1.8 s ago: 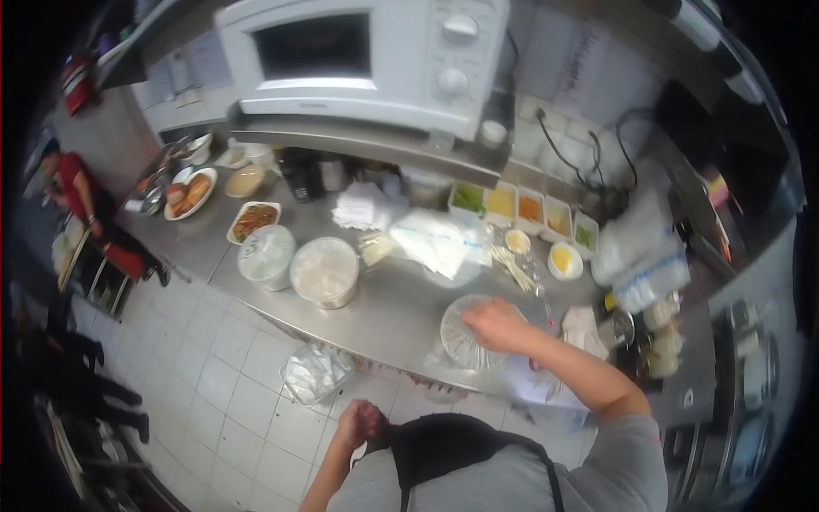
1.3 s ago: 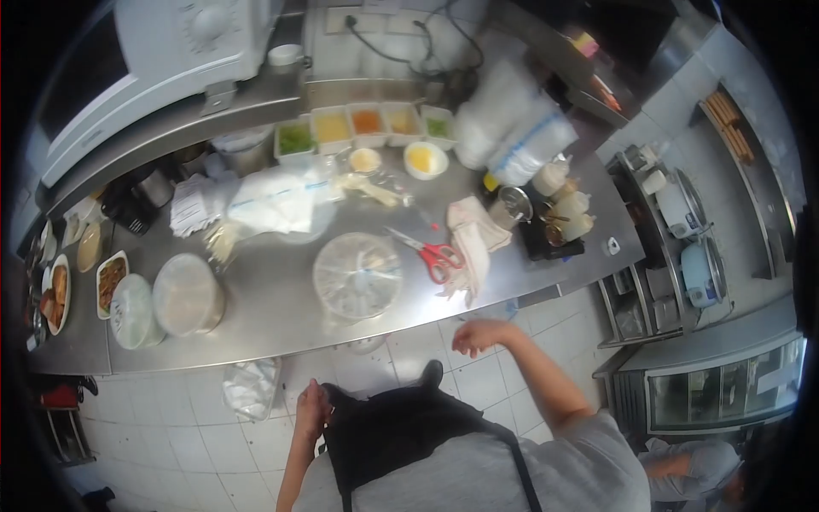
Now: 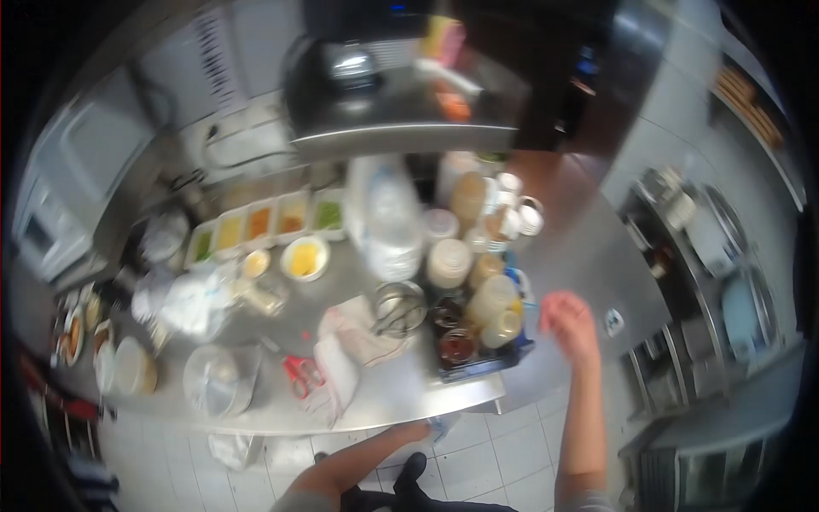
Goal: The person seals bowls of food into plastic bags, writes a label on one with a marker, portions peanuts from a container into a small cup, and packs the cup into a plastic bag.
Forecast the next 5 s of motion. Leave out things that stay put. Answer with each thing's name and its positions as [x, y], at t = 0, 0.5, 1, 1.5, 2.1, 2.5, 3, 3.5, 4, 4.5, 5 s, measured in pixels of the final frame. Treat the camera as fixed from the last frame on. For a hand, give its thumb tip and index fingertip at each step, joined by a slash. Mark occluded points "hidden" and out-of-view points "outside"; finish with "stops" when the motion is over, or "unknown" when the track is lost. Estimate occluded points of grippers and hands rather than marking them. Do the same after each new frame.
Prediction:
bagged food bowl with knotted top: [220, 380] [220, 380] [220, 380] [220, 382] [234, 376] [239, 376] [235, 377] [228, 378] stops
black marker: hidden [566, 268] [205, 400] [240, 374] [216, 323] [200, 330] [205, 335] [204, 335] [208, 333] [210, 326] [213, 329]
black marker cap: hidden hidden hidden [173, 363] [204, 404] [218, 396] [217, 401] hidden hidden hidden hidden
left hand: [429, 426]/[430, 420] [349, 457]/[356, 432] [210, 444]/[219, 438] [178, 368]/[175, 369] [208, 410]/[203, 405] [216, 405]/[211, 390] [214, 407]/[211, 397] [208, 421]/[198, 406] stops
right hand: [552, 312]/[544, 299] [587, 258]/[575, 256] [174, 395]/[201, 423] [228, 383]/[245, 388] [209, 335]/[221, 330] [188, 335]/[193, 337] [195, 347]/[203, 348] [195, 342]/[203, 346] [199, 339]/[207, 342] [201, 337]/[209, 341] [203, 334]/[212, 337]

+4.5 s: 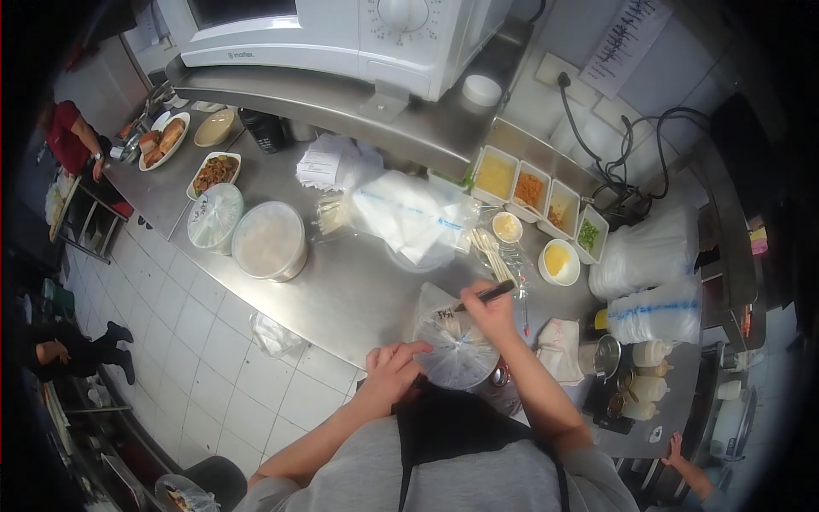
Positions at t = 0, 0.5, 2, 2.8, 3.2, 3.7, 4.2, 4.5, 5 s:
lidded plastic bowl of brown food: [270, 241] [270, 241] [270, 241] [270, 241] [270, 241] [270, 241] [270, 241] [270, 241] [281, 258]
black marker: [488, 294] [487, 298] [517, 296] [453, 419] [534, 435] [680, 385] hidden hidden hidden
black marker cap: hidden hidden [420, 375] [411, 396] [488, 421] hidden hidden hidden hidden
left hand: [413, 392]/[422, 375] [413, 390]/[423, 376] [418, 381]/[425, 370] [423, 406]/[425, 397] [499, 430]/[507, 422] [559, 439]/[568, 430] [417, 382]/[402, 361] [259, 280]/[239, 281] [257, 288]/[240, 266]
right hand: [463, 295]/[472, 306] [467, 293]/[476, 303] [491, 290]/[494, 301] [435, 415]/[425, 410] [541, 449]/[538, 443] [682, 379]/[676, 383] [694, 388]/[699, 379] [534, 404]/[530, 389] [460, 356]/[458, 341]

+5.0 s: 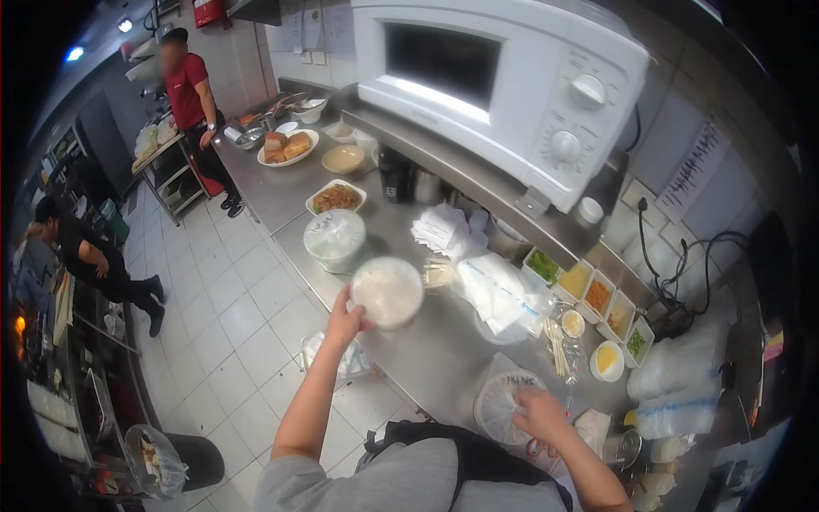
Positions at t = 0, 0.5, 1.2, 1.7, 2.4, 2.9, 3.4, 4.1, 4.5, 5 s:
bagged food bowl with knotted top: [509, 406] [510, 405] [373, 232] [326, 214] stops
lidded plastic bowl of brown food: [386, 293] [416, 344] [418, 345] [415, 342] [430, 350] [511, 407] [527, 414] stops
strip of clear tape: hidden hidden hidden hidden hidden hidden hidden outside outside [523, 446]
left hand: [360, 309]/[348, 285] [383, 357]/[378, 328] [383, 358]/[376, 327] [382, 357]/[374, 324] [411, 387]/[401, 322] [496, 430]/[488, 392] outside outside outside [525, 355]/[521, 354]
right hand: [518, 413]/[519, 401] [515, 414]/[515, 402] [373, 216]/[373, 208] [321, 197]/[318, 190] [499, 367]/[499, 362] [641, 507]/[646, 503] outside outside outside [524, 462]/[514, 460]

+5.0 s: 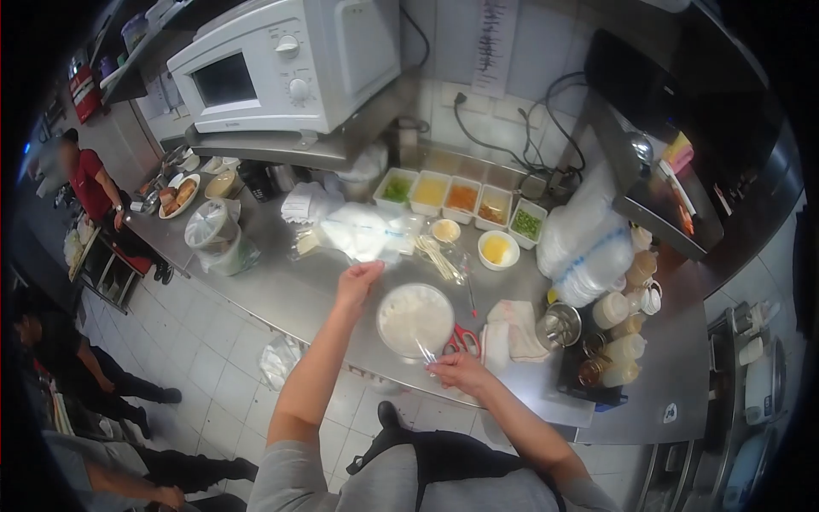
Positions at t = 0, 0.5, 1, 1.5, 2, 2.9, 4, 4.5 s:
clear plastic bag with blue stripe: hidden hidden hidden [571, 172] [416, 132] [351, 282] [319, 281] [324, 266]
strip of clear tape: [425, 353] [455, 334] hidden hidden hidden hidden hidden hidden
left hand: [380, 266]/[379, 267] [392, 279]/[387, 271] [467, 221]/[465, 214] [541, 209]/[541, 179] [411, 129]/[432, 132] [317, 298]/[311, 289] [315, 323]/[304, 293] [308, 297]/[309, 276]
right hand: [431, 368]/[425, 370] [459, 352]/[469, 353] [603, 190]/[613, 179] [554, 145]/[550, 142] [454, 216]/[461, 158] [401, 264]/[395, 248] [439, 339]/[459, 341] [434, 360]/[446, 365]

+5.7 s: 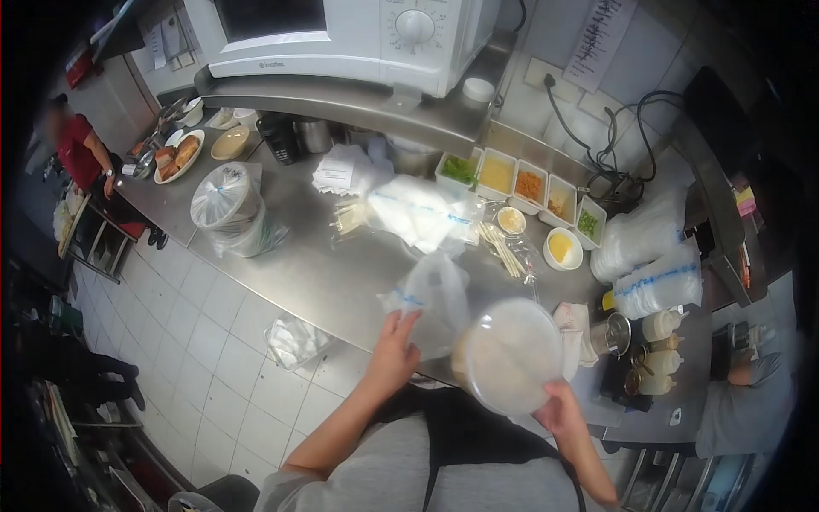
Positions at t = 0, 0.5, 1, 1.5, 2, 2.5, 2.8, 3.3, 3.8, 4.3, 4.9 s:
lidded plastic bowl of brown food: [511, 356] [425, 312] [473, 307] stops
red-handled scissors: [535, 352] [535, 352] [535, 352] [535, 352] [535, 352] [535, 352] [535, 352] [526, 351] [598, 358] [504, 305] [688, 360]
clear plastic bag with blue stripe: [429, 301] [391, 337] [417, 322] [429, 319] [454, 302] [485, 314] [480, 277] [491, 290] [491, 293] [473, 305] [457, 278]
left hand: [416, 347]/[416, 313] [404, 357]/[394, 328] [389, 348]/[383, 325] [397, 332]/[399, 288] [399, 324]/[408, 259] [480, 349]/[490, 337] [424, 270]/[415, 264] [496, 286]/[494, 265] [487, 276]/[484, 268] [493, 283]/[494, 279] [400, 249]/[382, 213]
right hand: [546, 387]/[532, 358] [458, 333]/[440, 321] [458, 324]/[460, 318] [463, 314]/[473, 321] [539, 315]/[551, 324] [517, 355]/[512, 327] [586, 283]/[590, 278] [531, 357]/[536, 351] [617, 381]/[614, 354] [562, 313]/[549, 278] [710, 370]/[704, 351]

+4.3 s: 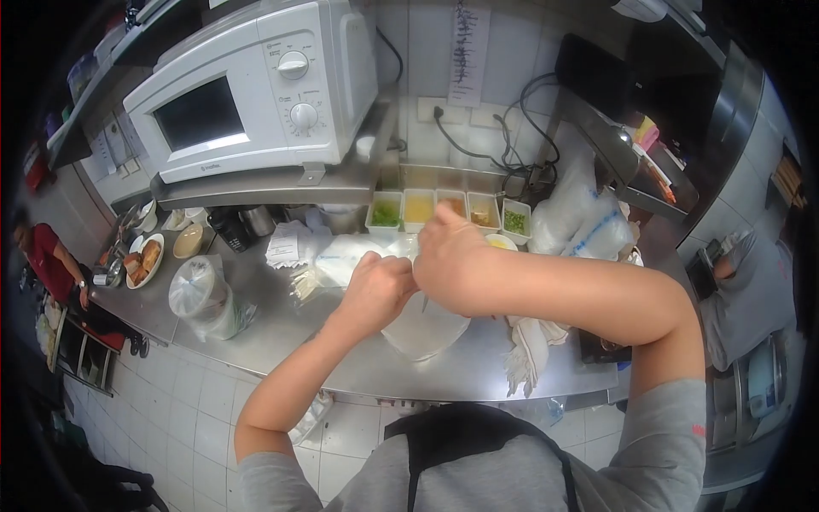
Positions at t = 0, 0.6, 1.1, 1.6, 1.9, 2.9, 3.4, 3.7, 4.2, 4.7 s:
red-handled scissors: [425, 302] [633, 287] [639, 287] stops
clear plastic bag with blue stripe: [424, 323] [404, 305] [404, 305] [404, 305] [404, 305] [421, 331] [434, 329] [443, 329] [446, 361] [475, 367]
left hand: [416, 290]/[416, 287] [338, 287]/[317, 263] [348, 328]/[327, 314] [305, 354]/[280, 336] [383, 333]/[329, 294] [424, 324]/[407, 301] [448, 337]/[445, 337] [478, 340]/[451, 342] [514, 373]/[476, 322] [481, 368]/[483, 366]
right hand: [472, 290]/[453, 268] [656, 286]/[641, 273] [672, 297]/[672, 294] [649, 270]/[646, 263] [603, 282]/[605, 252] [457, 326]/[446, 313] [473, 334]/[462, 345] [488, 353]/[476, 359] [483, 366]/[470, 357] [507, 359]/[497, 360]

